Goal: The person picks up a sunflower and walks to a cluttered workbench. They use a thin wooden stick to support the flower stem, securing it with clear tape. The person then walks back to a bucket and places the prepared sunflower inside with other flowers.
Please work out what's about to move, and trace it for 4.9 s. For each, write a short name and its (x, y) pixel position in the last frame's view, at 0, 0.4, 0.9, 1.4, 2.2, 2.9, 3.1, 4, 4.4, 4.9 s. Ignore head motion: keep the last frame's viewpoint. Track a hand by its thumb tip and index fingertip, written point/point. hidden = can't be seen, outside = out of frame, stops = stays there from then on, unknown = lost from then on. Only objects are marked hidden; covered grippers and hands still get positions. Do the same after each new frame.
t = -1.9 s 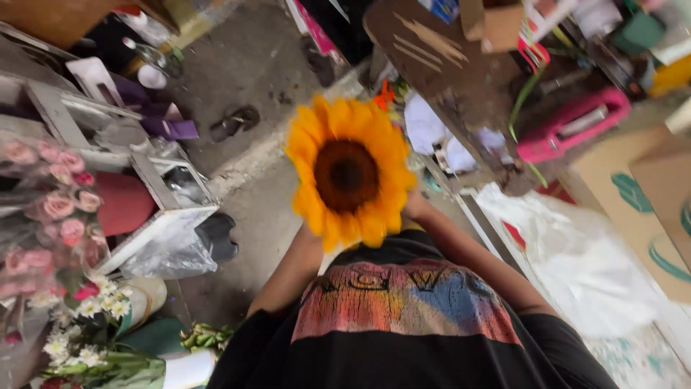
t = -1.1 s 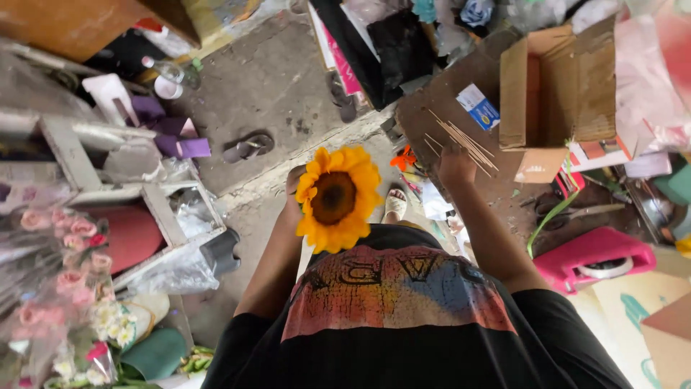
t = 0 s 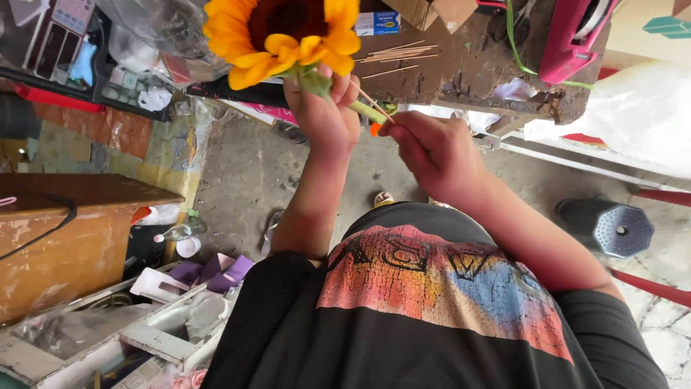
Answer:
long-stemmed sunflower: (286, 35) (309, 32) (337, 38) (346, 50) (385, 66) (494, 83) (535, 81) (496, 64) (498, 55) (491, 72)
thin wooden stick: (374, 104) (377, 73) (396, 77) (422, 123) (426, 118) hidden hidden hidden hidden (526, 86)
strip of clear tape: hidden hidden hidden hidden hidden hidden hidden hidden (602, 11) (578, 73)
left hand: (322, 61)/(321, 78) (348, 54)/(361, 83) (377, 56)/(383, 81) (370, 73)/(383, 93) (391, 103)/(419, 79) (496, 112)/(518, 109) (540, 110)/(565, 109) (621, 55)/(607, 57) (595, 35)/(595, 50) (570, 103)/(567, 114)
right hand: (398, 129)/(384, 135) (404, 108)/(404, 124) (414, 105)/(410, 119) (430, 155)/(428, 120) (454, 148)/(441, 140) (520, 198)/(500, 203) (555, 195)/(536, 199) (566, 118)/(558, 128) (563, 100)/(561, 112) (562, 105)/(558, 115)

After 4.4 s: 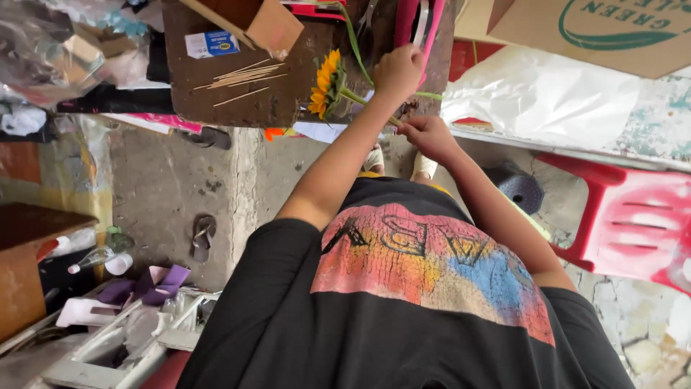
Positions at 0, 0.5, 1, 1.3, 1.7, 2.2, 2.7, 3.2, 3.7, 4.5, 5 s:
long-stemmed sunflower: (330, 85) (321, 109) (334, 103) (333, 106) (335, 109) (335, 131) (362, 77) (351, 77) (365, 78) (395, 60) (391, 62)
thin wooden stick: hidden (358, 119) (373, 118) (373, 120) (379, 128) (375, 141) (386, 129) (397, 116) (410, 101) (441, 92) (438, 95)
strip of clear tape: (419, 36) (398, 108) (408, 121) (411, 119) (412, 112) (410, 132) hidden hidden hidden hidden hidden
left hand: (416, 61)/(420, 75) (393, 139)/(395, 148) (406, 134)/(396, 137) (410, 133)/(403, 131) (389, 126)/(383, 107) (409, 95)/(416, 84) (412, 123)/(411, 125) (445, 105)/(451, 113) (433, 136)/(439, 147) (474, 121)/(468, 125) (437, 96)/(472, 117)
right hand: (399, 127)/(400, 138) (399, 132)/(398, 142) (411, 132)/(409, 140) (410, 135)/(402, 134) (410, 139)/(406, 137) (413, 149)/(410, 151) (437, 120)/(435, 118) (432, 117)/(428, 114) (450, 121)/(445, 116) (475, 117)/(475, 105) (473, 118)/(470, 112)

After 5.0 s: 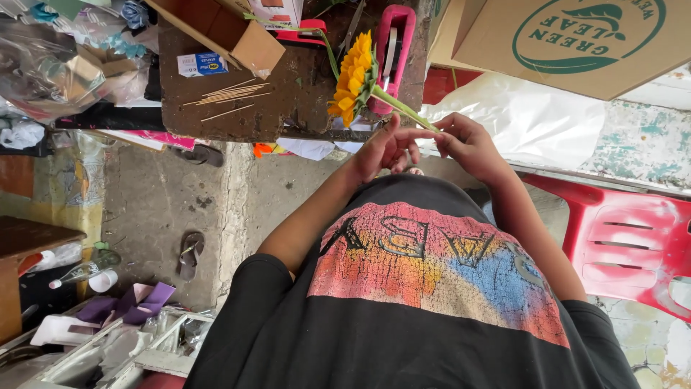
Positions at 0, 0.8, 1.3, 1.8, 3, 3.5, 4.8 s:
long-stemmed sunflower: (358, 81) (332, 114) (339, 93) (354, 71) (504, 193) outside hidden
thin wooden stick: (403, 112) (385, 140) (383, 120) (397, 110) hidden hidden hidden
left hand: (396, 112)/(434, 132) (413, 142)/(415, 137) (424, 139)/(421, 142) (404, 144)/(413, 146) (480, 222)/(487, 215) outside outside
right hand: (436, 134)/(433, 129) (420, 157)/(417, 156) (427, 142)/(428, 137) (434, 136)/(440, 121) (469, 234)/(458, 237) outside unknown

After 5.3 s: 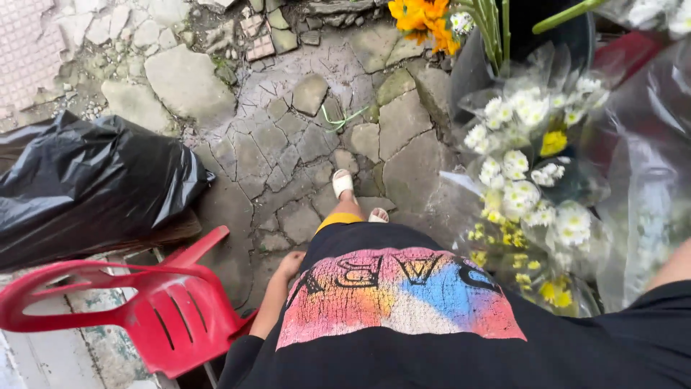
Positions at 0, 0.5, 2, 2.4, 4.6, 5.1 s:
left hand: (317, 244)/(314, 246) (280, 151)/(277, 151) (360, 204)/(358, 207) (352, 222)/(350, 223) (359, 214)/(353, 214) (351, 339)/(348, 335)

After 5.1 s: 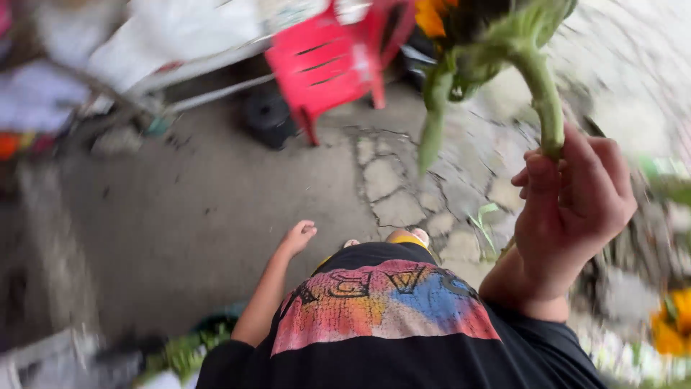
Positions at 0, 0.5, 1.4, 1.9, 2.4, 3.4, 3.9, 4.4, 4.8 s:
sunflower with bent, leafy neck: (507, 38) (140, 82) outside outside outside outside outside outside outside
thin wooden stick: hidden hidden hidden hidden hidden (45, 123) (6, 112) outside hidden
left hand: (316, 228)/(315, 224) (158, 137)/(157, 124) outside outside outside outside outside outside outside
right hand: (539, 146)/(551, 123) (157, 64)/(145, 64) outside outside outside (38, 136)/(40, 135) (3, 114)/(10, 107) outside outside

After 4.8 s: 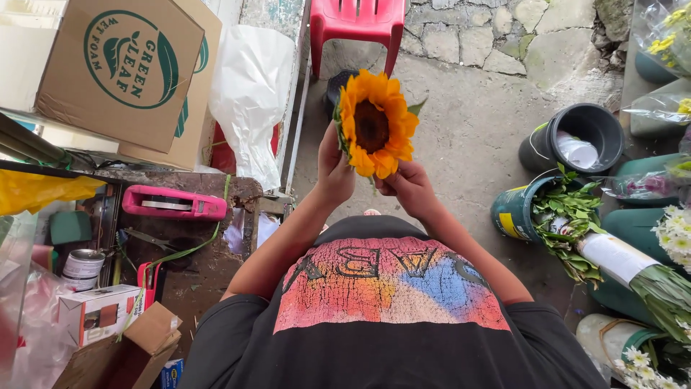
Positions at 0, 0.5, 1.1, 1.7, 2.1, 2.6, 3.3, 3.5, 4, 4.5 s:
sunflower with bent, leafy neck: (374, 125) (368, 123) (372, 135) (358, 130) (368, 131) (356, 111) (339, 120) (342, 115) (289, 109) (299, 123)
thin wooden stick: hidden hidden hidden hidden hidden (374, 171) (358, 162) (354, 160) (341, 153) (351, 163)
left hand: (344, 142)/(354, 115) (351, 149)/(353, 126) (356, 154)/(353, 133) (360, 160)/(359, 144) (357, 157)/(357, 146) (354, 145)/(354, 139) (340, 145)/(343, 155) (344, 147)/(347, 155) (310, 141)/(325, 161) (318, 151)/(338, 173)
right hand: (384, 169)/(375, 171) (382, 170)/(376, 177) (383, 179)/(375, 188) (387, 175)/(380, 184) (387, 180)/(382, 187) (387, 166)/(378, 167) (381, 171)/(378, 167) (384, 170)/(382, 166) (367, 175)/(365, 172) (374, 181)/(369, 178)

